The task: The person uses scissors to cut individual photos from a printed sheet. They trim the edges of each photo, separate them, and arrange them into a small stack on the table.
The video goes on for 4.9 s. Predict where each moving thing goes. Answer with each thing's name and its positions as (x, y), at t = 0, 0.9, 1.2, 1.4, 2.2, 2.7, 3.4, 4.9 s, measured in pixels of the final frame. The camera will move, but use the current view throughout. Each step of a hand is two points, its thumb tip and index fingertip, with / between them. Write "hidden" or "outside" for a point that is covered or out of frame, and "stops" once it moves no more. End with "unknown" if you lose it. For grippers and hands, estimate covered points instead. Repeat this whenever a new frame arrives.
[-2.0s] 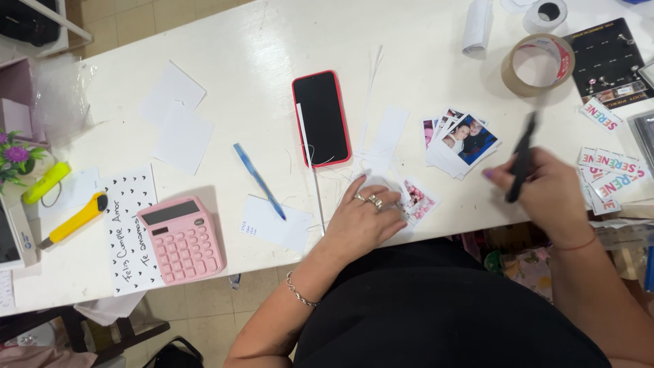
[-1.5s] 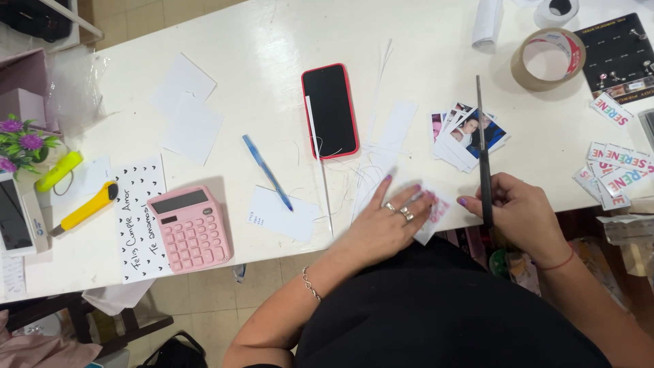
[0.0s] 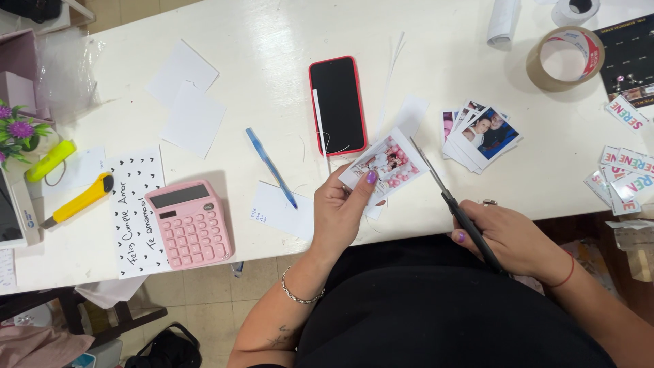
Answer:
black-handled scissors: (455, 208) (453, 204) (452, 204) (452, 205) (453, 210) (453, 210) (434, 192) (446, 191)
photo with pink balloons: (385, 169) (394, 169) (395, 170) (393, 170) (394, 174) (395, 173) (356, 166) (488, 139)
left hand: (372, 177)/(375, 162) (382, 180)/(386, 167) (383, 181)/(385, 167) (382, 181)/(385, 167) (385, 184)/(385, 166) (385, 184)/(386, 167) (352, 172)/(347, 161) (469, 138)/(473, 110)
right hand: (452, 231)/(465, 235) (452, 231)/(467, 233) (451, 232)/(466, 233) (451, 233)/(465, 234) (452, 236)/(472, 237) (451, 236)/(476, 241) (438, 217)/(460, 220) (479, 163)/(519, 122)

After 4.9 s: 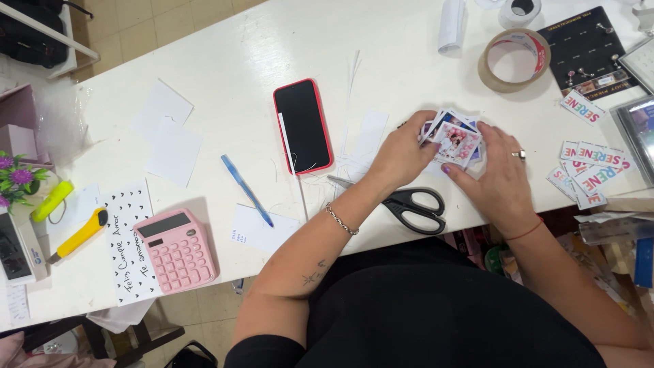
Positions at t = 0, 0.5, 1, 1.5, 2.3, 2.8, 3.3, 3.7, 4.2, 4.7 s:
black-handled scissors: (396, 200) (396, 200) (396, 200) (396, 200) (396, 200) (396, 200) (396, 200) (383, 200) (435, 106) (431, 102)
photo with pink balloons: (456, 143) (472, 133) (454, 130) (456, 131) (461, 133) (467, 138) (473, 143) stops
stack of small photos: (452, 134) (471, 127) (453, 124) (446, 136) (458, 131) (456, 128) (471, 146) stops
white paper scraps: (361, 151) (361, 151) (361, 151) (361, 151) (361, 151) (361, 151) (361, 151) (355, 174) (352, 168) (343, 185)
left hand: (434, 145)/(437, 117) (452, 138)/(441, 89) (456, 135)/(428, 87) (454, 147)/(426, 97) (440, 113)/(440, 92) (448, 127)/(448, 106) (323, 130)/(332, 121) (343, 211)/(336, 208) (350, 197)/(334, 178) (325, 204)/(308, 179)
right hand: (447, 169)/(482, 125) (483, 142)/(523, 99) (460, 144)/(478, 113) (465, 140)/(483, 116) (451, 142)/(470, 103) (468, 135)/(471, 107) (477, 143)/(496, 119) (404, 220)/(401, 184) (442, 126)/(455, 96) (331, 207)/(337, 153)

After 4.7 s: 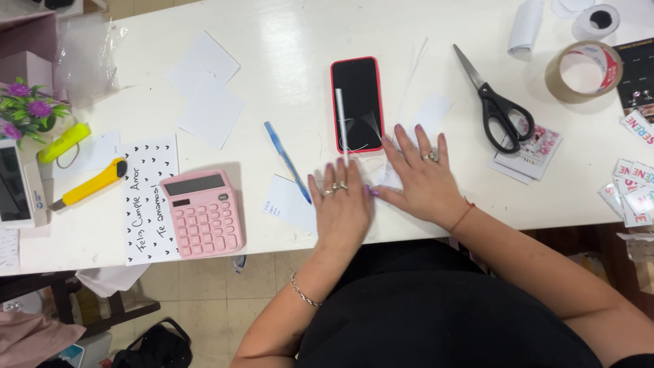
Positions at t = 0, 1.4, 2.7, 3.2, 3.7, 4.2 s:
white paper scraps: (389, 172) (405, 217) (450, 216) (433, 238) (539, 176) (503, 192)
left hand: (367, 189)/(351, 161) (386, 243)/(388, 236) (421, 212)/(449, 206) (432, 204)/(461, 220) (463, 240)/(473, 216) (365, 246)/(373, 245)
right hand: (372, 193)/(384, 140) (392, 241)/(393, 204) (442, 232)/(444, 220) (416, 265)/(429, 211) (525, 186)/(521, 175) (487, 207)/(490, 194)

